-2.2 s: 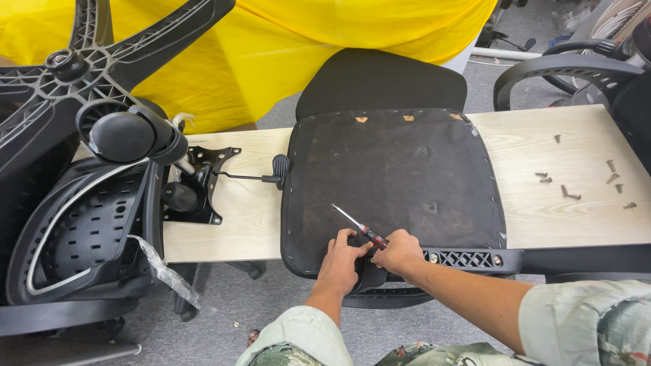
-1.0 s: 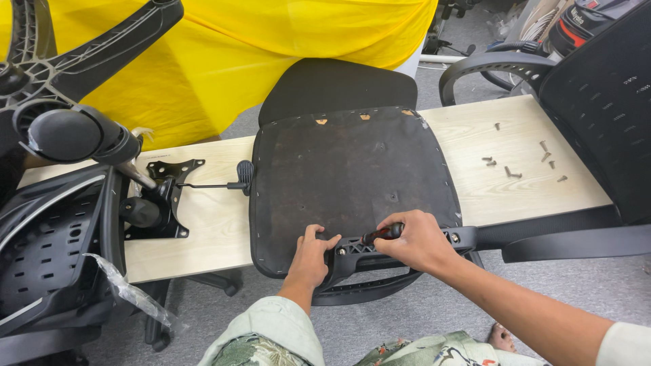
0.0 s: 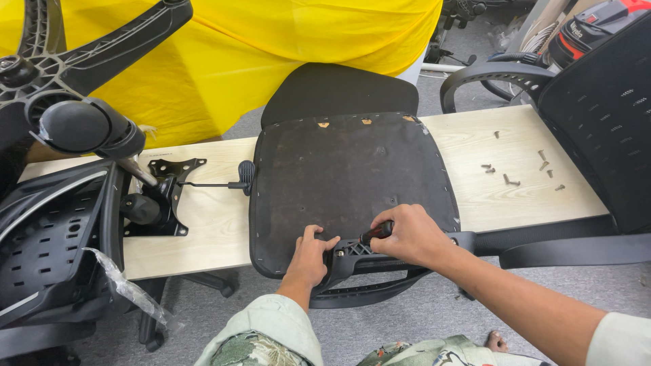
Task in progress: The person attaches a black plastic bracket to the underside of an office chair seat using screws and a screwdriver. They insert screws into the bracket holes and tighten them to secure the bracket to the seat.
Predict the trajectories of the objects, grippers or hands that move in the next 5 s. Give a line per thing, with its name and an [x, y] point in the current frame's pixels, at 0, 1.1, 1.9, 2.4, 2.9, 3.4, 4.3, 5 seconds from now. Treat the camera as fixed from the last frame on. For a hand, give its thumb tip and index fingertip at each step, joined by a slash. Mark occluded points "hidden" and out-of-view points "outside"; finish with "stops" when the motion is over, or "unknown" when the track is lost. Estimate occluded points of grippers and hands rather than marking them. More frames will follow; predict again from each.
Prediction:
screwdriver with red and black handle: [376, 233] [376, 233] [348, 223] [343, 228] [338, 224] [343, 230] [338, 233] [332, 236]
left hand: [317, 269]/[340, 239] [319, 269]/[340, 240] [319, 269]/[340, 243] [327, 269]/[328, 242] [335, 267]/[322, 251] [349, 243]/[335, 233] [344, 239]/[332, 233] [344, 243]/[327, 231]
right hand: [375, 242]/[378, 227] [373, 244]/[378, 231] [337, 235]/[343, 220] [340, 241]/[327, 205] [336, 232]/[324, 194] [338, 237]/[330, 198] [337, 237]/[329, 212] [332, 242]/[325, 216]

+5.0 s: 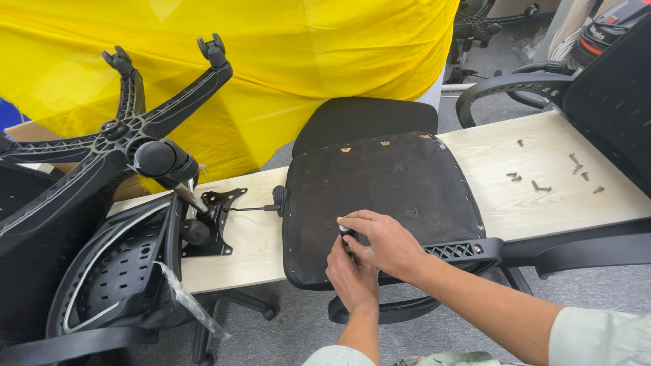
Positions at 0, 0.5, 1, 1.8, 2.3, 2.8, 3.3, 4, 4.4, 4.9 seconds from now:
right hand: [348, 241]/[341, 220] [349, 232]/[349, 217] [348, 234]/[341, 218] [351, 231]/[352, 216] [353, 237]/[347, 217] [350, 232]/[361, 223] [357, 237]/[347, 219] stops

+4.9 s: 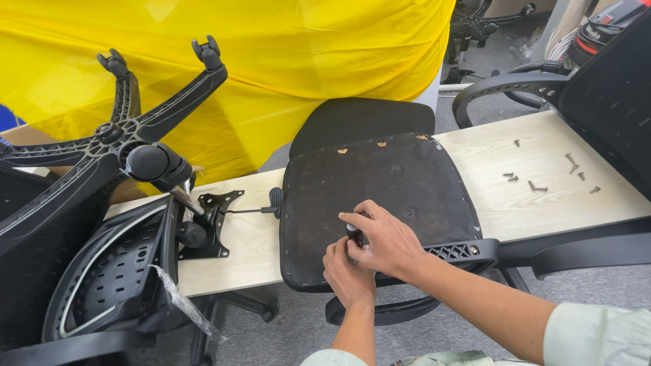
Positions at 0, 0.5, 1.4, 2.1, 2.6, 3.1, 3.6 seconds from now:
left hand: [366, 249]/[354, 240] [364, 253]/[347, 243] [365, 248]/[350, 239] [365, 241]/[350, 232] [366, 235]/[349, 224] [367, 233]/[352, 226] [363, 237]/[346, 229]
right hand: [353, 245]/[344, 215] [349, 240]/[356, 222] [344, 234]/[353, 216] [350, 233]/[353, 214] [356, 228]/[352, 208] [352, 228]/[353, 209] [354, 241]/[336, 226]

